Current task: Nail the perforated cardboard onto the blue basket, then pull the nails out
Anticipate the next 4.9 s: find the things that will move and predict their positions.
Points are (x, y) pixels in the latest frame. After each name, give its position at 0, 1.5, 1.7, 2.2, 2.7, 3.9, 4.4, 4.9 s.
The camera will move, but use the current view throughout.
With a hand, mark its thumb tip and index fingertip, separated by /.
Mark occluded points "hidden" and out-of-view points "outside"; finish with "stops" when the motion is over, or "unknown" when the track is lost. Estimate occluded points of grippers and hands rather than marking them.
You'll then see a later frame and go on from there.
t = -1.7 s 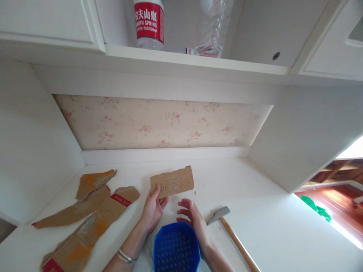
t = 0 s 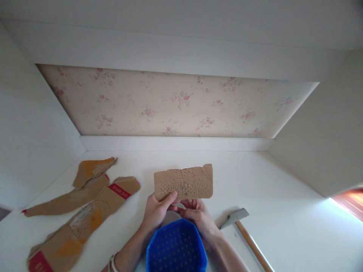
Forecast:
perforated cardboard piece: (183, 184) (182, 182) (174, 177) (183, 184) (180, 185) (165, 176) (170, 178) (174, 182)
small metal nail: hidden hidden hidden (185, 191) (181, 195) (180, 196) (178, 196) (178, 199)
left hand: (178, 193)/(177, 191) (176, 192)/(175, 190) (171, 188)/(169, 184) (180, 193)/(179, 192) (180, 195)/(181, 197) (164, 183)/(163, 182) (168, 185)/(168, 185) (171, 188)/(171, 186)
right hand: (179, 218)/(175, 200) (180, 209)/(181, 199) (182, 201)/(186, 192) (185, 195)/(184, 192) (185, 199)/(181, 196) (185, 201)/(179, 202) stops

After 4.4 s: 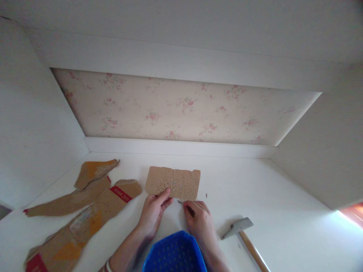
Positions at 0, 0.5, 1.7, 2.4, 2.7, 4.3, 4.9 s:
perforated cardboard piece: (173, 183) (177, 187) (188, 201) (190, 204) stops
left hand: (171, 190)/(170, 190) (174, 193)/(173, 190) (178, 197)/(178, 195) (182, 202)/(180, 201) (182, 202)/(181, 202) (181, 201)/(182, 198) (183, 202)/(183, 199)
right hand: (187, 206)/(181, 207) (188, 206)/(182, 206) (186, 212)/(184, 200) (191, 210)/(190, 197) (190, 210)/(191, 197) unknown

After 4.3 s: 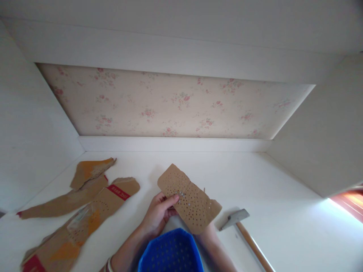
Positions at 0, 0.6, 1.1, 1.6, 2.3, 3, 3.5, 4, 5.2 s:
perforated cardboard piece: (189, 199) (189, 200) (178, 186) (174, 182) (183, 188) (156, 175) (159, 177) (160, 177) (188, 198)
left hand: (179, 196)/(180, 193) (181, 197)/(181, 194) (173, 189)/(172, 186) (171, 188)/(171, 187) (183, 198)/(185, 200) (158, 180)/(155, 177) (158, 181)/(157, 180) (160, 182)/(158, 181) (175, 194)/(176, 193)

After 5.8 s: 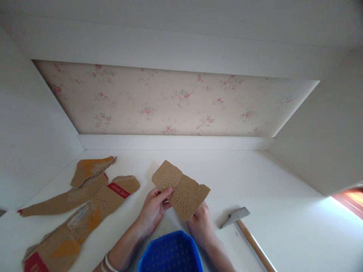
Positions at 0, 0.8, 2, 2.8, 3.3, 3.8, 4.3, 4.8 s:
perforated cardboard piece: (181, 190) (183, 193) (186, 196) (186, 195) (184, 192) (172, 184) stops
left hand: (172, 189)/(173, 187) (184, 205)/(181, 196) (183, 203)/(180, 196) (182, 200)/(181, 195) (181, 198)/(179, 193) (162, 179)/(165, 176) (160, 179)/(165, 175) (160, 179)/(165, 178)
right hand: (185, 205)/(177, 210) (184, 203)/(180, 197) (186, 204)/(186, 192) (181, 205)/(185, 190) (183, 202)/(184, 187) (196, 192)/(190, 189) (195, 190)/(192, 200) (193, 190)/(190, 200)

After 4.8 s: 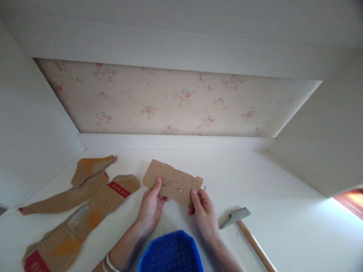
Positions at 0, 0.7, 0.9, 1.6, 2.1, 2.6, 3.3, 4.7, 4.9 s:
perforated cardboard piece: (173, 183) (177, 184) (180, 186) (173, 182) (158, 175) (159, 175) (160, 175) (158, 172) (155, 172)
small metal nail: hidden hidden (184, 192) (184, 194) (172, 203) stops
left hand: (160, 178)/(165, 177) (170, 183)/(174, 182) (173, 186)/(178, 184) (167, 182)/(172, 184) (149, 177)/(151, 175) (151, 176)/(153, 177) (152, 176)/(154, 176) (155, 177)/(157, 178) (156, 179)/(154, 177)
right hand: (193, 190)/(191, 200) (187, 198)/(189, 185) (187, 198)/(183, 190) (190, 201)/(185, 199) (180, 210)/(173, 212) (178, 202)/(185, 202) (177, 206)/(174, 200) (187, 201)/(184, 200) (183, 201)/(178, 199)

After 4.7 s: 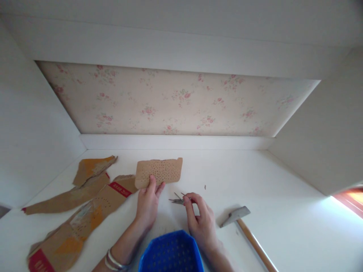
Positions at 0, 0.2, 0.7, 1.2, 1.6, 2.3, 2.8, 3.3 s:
perforated cardboard piece: (158, 172) (156, 172) (159, 173) (167, 177) (173, 179) (174, 183) stops
left hand: (156, 177)/(158, 178) (157, 179)/(155, 177) (161, 183)/(157, 177) (167, 182)/(165, 182) (172, 185)/(175, 188) (173, 186)/(176, 184) (175, 189)/(178, 187) (174, 190)/(178, 188)
right hand: (188, 201)/(185, 199) (184, 200)/(179, 198) (183, 201)/(177, 203) (182, 200)/(177, 202) (181, 201)/(180, 196) (180, 201)/(180, 197) (178, 198)/(180, 199) (179, 200)/(179, 202)

